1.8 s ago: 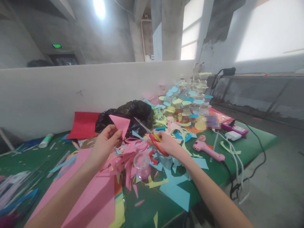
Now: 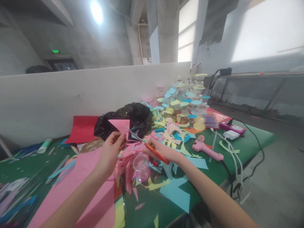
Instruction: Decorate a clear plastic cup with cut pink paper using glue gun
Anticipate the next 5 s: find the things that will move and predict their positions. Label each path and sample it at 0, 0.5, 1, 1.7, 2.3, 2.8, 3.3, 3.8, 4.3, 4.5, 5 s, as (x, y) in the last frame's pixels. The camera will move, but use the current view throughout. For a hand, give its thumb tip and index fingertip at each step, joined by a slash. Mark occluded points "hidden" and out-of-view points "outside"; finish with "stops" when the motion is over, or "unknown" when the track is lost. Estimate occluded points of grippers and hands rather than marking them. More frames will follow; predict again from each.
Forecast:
small pink paper piece: (122, 126) (122, 126) (124, 126) (126, 129) (128, 129) (127, 130) (129, 132) (130, 132) (132, 135) (129, 136) (124, 143)
red and yellow scissors: (147, 146) (148, 147) (149, 148) (149, 148) (149, 147) (148, 148) (148, 148) (148, 148) (148, 149) (148, 148) (160, 134)
left hand: (128, 133)/(123, 138) (128, 134)/(124, 138) (129, 135)/(125, 139) (132, 136)/(128, 141) (133, 138)/(131, 142) (130, 136)/(127, 142) (134, 138)/(132, 142) (134, 137)/(132, 141) (135, 138)/(132, 143) (134, 137)/(132, 143) (128, 141)/(124, 143)
right hand: (140, 155)/(149, 150) (140, 156)/(148, 151) (140, 155)/(151, 152) (139, 154)/(149, 151) (138, 154)/(148, 150) (138, 155)/(149, 151) (138, 154)/(149, 151) (138, 155)/(148, 150) (137, 155)/(147, 150) (137, 154)/(149, 152) (157, 136)/(163, 136)

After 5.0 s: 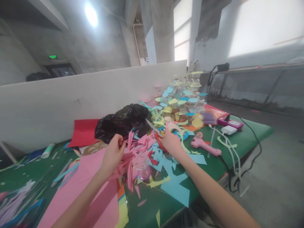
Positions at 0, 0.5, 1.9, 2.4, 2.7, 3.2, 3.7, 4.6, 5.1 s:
small pink paper piece: (124, 144) (139, 142) (151, 133) (150, 135) (145, 132) (151, 132) (146, 132) (146, 130) (142, 127)
red and yellow scissors: (158, 134) (160, 143) hidden (167, 142) stops
left hand: (127, 142)/(124, 145) (142, 144)/(145, 139) (150, 135)/(150, 132) (147, 133)/(145, 134) (143, 129)/(142, 130) (149, 131)/(147, 134) (150, 132)/(144, 137) (146, 129)/(147, 127) (142, 127)/(143, 127)
right hand: (156, 136)/(162, 136) (162, 140)/(166, 135) (148, 132)/(152, 141) (151, 130)/(149, 139) (151, 132)/(150, 126) (152, 129)/(152, 130) (146, 142)/(147, 128) (149, 133)/(147, 134) (153, 131)/(153, 137)

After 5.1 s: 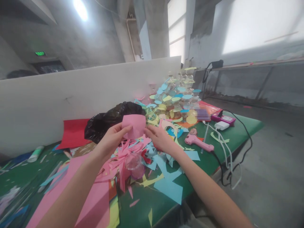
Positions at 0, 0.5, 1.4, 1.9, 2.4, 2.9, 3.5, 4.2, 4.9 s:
small pink paper piece: (134, 126) (140, 129) (137, 129) (123, 122) (120, 120) (121, 120) stops
light pink glue gun: (197, 141) (196, 139) (195, 133) (170, 152) (155, 158) (154, 157) (155, 157) (163, 163) (162, 163)
left hand: (134, 125)/(135, 125) (139, 128)/(139, 128) (136, 128)/(137, 127) (122, 121)/(124, 119) (118, 119)/(121, 116) (120, 120)/(122, 117) stops
right hand: (145, 129)/(146, 136) (197, 143)/(201, 137) (196, 137)/(198, 132) (165, 159)/(162, 151) (151, 165)/(148, 160) (150, 164)/(147, 163) (151, 165)/(148, 163) (157, 172)/(153, 163) (157, 172)/(151, 160)

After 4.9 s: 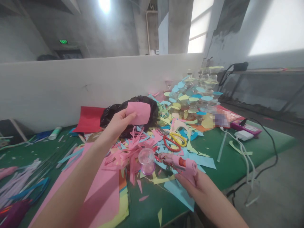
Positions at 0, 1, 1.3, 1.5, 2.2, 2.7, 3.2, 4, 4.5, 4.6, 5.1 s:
light pink glue gun: (179, 163) (179, 175) (178, 174) (177, 173) (179, 175) (171, 162) (160, 158) (159, 159) (160, 159) (160, 159) (168, 162)
right hand: (172, 172)/(165, 158) (171, 185)/(161, 170) (170, 183)/(159, 168) (170, 182)/(161, 166) (172, 185)/(161, 169) (165, 174)/(165, 178) (156, 168)/(164, 178) (157, 170)/(169, 180) (158, 170)/(168, 178) (159, 170)/(169, 178) (164, 173)/(168, 181)

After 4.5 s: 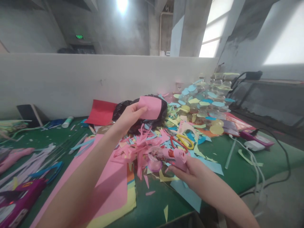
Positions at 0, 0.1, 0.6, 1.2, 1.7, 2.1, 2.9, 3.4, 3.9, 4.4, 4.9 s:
small pink paper piece: (150, 108) (150, 107) (149, 108) (152, 113) (158, 138) (156, 146) (155, 154) (146, 153) (145, 155) stops
light pink glue gun: (171, 156) (171, 156) (179, 160) (212, 153) (210, 155) stops
left hand: (150, 107)/(151, 105) (149, 107)/(151, 105) (150, 107)/(151, 106) (154, 111)/(153, 114) (161, 127)/(158, 133) (156, 134)/(152, 135) (149, 143)/(148, 144) (142, 135)/(142, 140) (138, 132)/(140, 136) stops
right hand: (169, 166)/(178, 175) (169, 166)/(179, 176) (176, 170)/(178, 178) (212, 159)/(213, 156) (186, 137)/(180, 139) (168, 141)/(173, 148) (167, 147)/(172, 155) (139, 169)/(143, 143) (139, 165)/(144, 142) (137, 161)/(144, 139) (135, 163)/(145, 137)

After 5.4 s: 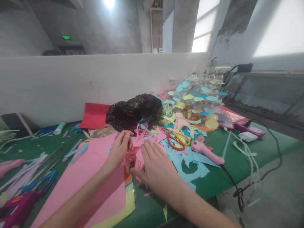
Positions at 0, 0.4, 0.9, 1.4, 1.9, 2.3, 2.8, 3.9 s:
small pink paper piece: (140, 156) (142, 155) (139, 159) (141, 159) (140, 158) (141, 158) (151, 154) (151, 154)
left hand: (130, 132)/(133, 136) (128, 131)/(131, 134) (129, 131)/(131, 134) (130, 133)/(132, 137) (131, 135)/(133, 138) (131, 136)/(133, 139) (137, 121)/(140, 123) (146, 112)/(149, 104)
right hand: (129, 168)/(140, 143) (135, 158)/(144, 138) (130, 165)/(139, 138) (133, 164)/(142, 142) (133, 165)/(141, 144) (134, 164)/(141, 145) (221, 158)/(201, 149) (235, 186)/(212, 177)

